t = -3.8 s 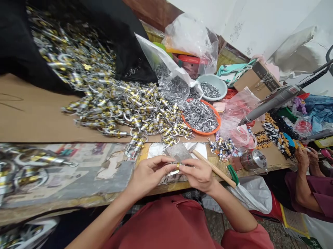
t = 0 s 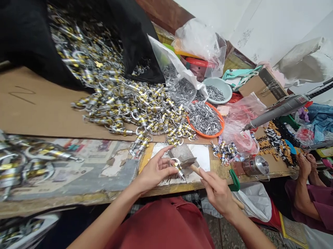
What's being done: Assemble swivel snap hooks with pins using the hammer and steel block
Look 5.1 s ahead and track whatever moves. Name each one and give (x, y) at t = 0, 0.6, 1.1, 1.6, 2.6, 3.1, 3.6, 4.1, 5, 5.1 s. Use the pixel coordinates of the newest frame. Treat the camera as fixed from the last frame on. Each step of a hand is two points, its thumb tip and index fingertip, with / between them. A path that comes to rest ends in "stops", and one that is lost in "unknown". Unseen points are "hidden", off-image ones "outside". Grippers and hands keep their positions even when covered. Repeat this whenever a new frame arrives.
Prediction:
wooden-handled hammer: (205, 176) (203, 161) (215, 173) stops
silver and gold swivel snap hook: hidden hidden (148, 141) (178, 153) (179, 160) (180, 162) (181, 162) (183, 164) (176, 167) (178, 169)
left hand: (179, 169)/(174, 147) (109, 151)/(100, 142) (153, 143)/(150, 131) (175, 149)/(174, 139) (179, 159)/(181, 154) (180, 161)/(182, 157) (182, 162)/(182, 158) (181, 162)/(181, 161) (179, 171)/(175, 152) (179, 170)/(176, 151)
right hand: (207, 181)/(200, 168) (202, 160)/(200, 154) (202, 127)/(201, 127) (202, 132)/(199, 133) (184, 158)/(186, 153) (186, 160)/(189, 154) (187, 161)/(191, 155) (184, 166)/(187, 159) (180, 175)/(178, 171) (188, 160)/(185, 159)

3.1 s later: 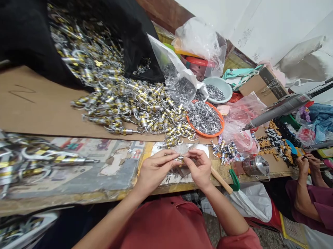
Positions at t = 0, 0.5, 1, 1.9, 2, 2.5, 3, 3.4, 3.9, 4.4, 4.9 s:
wooden-handled hammer: (214, 173) (214, 173) (214, 173) (214, 173) (214, 173) (214, 173) (214, 173) (214, 173) (214, 173) (205, 162) (209, 175)
silver and gold swivel snap hook: (179, 161) (180, 162) (182, 163) (174, 166) (177, 168) (177, 170) (177, 170) (177, 170) (175, 166) (177, 170) (177, 169)
left hand: (179, 160)/(181, 156) (180, 161)/(181, 157) (180, 161)/(179, 160) (178, 170)/(174, 151) (178, 169)/(175, 150) (179, 166)/(175, 145) (179, 167)/(173, 143) stops
right hand: (185, 159)/(188, 153) (186, 160)/(190, 154) (183, 166)/(186, 159) (179, 174)/(177, 170) (187, 159)/(184, 158) (204, 126)/(201, 127) (195, 140)/(193, 144) (186, 164)/(176, 165) (175, 177)/(174, 176) (203, 160)/(204, 154) (209, 181)/(202, 168)

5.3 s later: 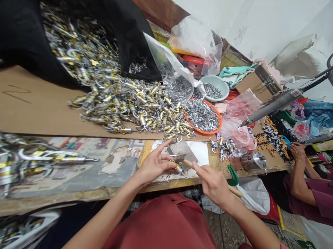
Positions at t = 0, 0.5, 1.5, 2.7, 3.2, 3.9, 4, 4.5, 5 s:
wooden-handled hammer: (204, 173) (214, 170) stops
silver and gold swivel snap hook: (178, 168) (178, 166) (181, 162) (184, 165) (182, 164) (181, 163) (183, 163) (178, 167) (176, 166)
left hand: (179, 164)/(171, 141) (177, 163)/(175, 164) (179, 163)/(180, 158) (185, 159)/(185, 165) (181, 166)/(183, 159) (180, 164)/(182, 163) (179, 163)/(180, 163) (177, 166)/(178, 172) (177, 165)/(173, 149)
right hand: (203, 174)/(194, 161) (204, 135)/(200, 133) (204, 126)/(202, 122) (187, 156)/(188, 149) (186, 157)/(185, 155) (183, 163)/(184, 156) (183, 169)/(184, 160) (189, 173)/(180, 173) (182, 168)/(179, 166)

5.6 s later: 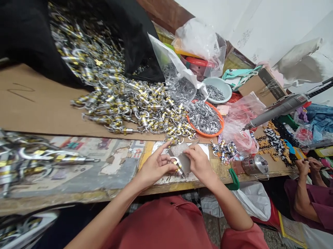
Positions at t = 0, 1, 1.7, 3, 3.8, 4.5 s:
wooden-handled hammer: (216, 175) (216, 175) (210, 167) stops
left hand: (178, 165)/(170, 142) (177, 164)/(173, 143) (178, 165)/(172, 143) (179, 163)/(182, 164) (177, 164)/(181, 152) (180, 166)/(181, 168)
right hand: (189, 155)/(181, 154) (176, 162)/(171, 159) (207, 170)/(205, 158) (204, 128)/(201, 128) (182, 163)/(178, 166) (188, 176)/(179, 176)

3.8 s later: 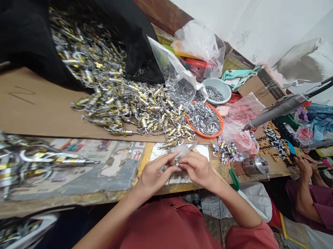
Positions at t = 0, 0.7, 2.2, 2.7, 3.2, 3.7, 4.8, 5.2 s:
wooden-handled hammer: (212, 169) (212, 169) (212, 169) (212, 169) (212, 169) (212, 169) (212, 165) (208, 176)
left hand: (176, 165)/(180, 154) (179, 168)/(180, 169) (179, 171)/(175, 148) stops
right hand: (182, 164)/(177, 168) (188, 178)/(179, 177) (201, 128)/(199, 126) (203, 134)/(199, 134) (189, 165)/(182, 168) (184, 163)/(184, 165) (206, 165)/(206, 157) (209, 178)/(199, 166)

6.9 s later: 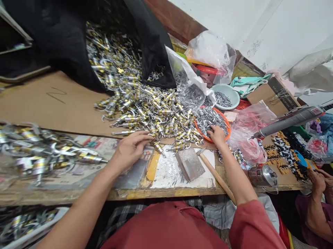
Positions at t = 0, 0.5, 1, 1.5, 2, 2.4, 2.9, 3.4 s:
silver and gold swivel snap hook: (155, 144) (160, 149) (174, 162) (186, 168) (187, 172) (192, 173) (188, 174) (183, 179)
left hand: (148, 140)/(153, 139) (159, 150)/(160, 148) (174, 164)/(175, 161) (185, 172)/(187, 169) (186, 172)/(190, 169) (187, 173)/(190, 169) (185, 171)/(187, 172) (184, 170)/(185, 170)
right hand: (209, 131)/(209, 126) (215, 130)/(213, 129) (200, 146)/(197, 146) (191, 165)/(189, 167) (190, 170)/(188, 173) (191, 176)/(189, 171) (194, 184)/(184, 182) (189, 180)/(184, 177)

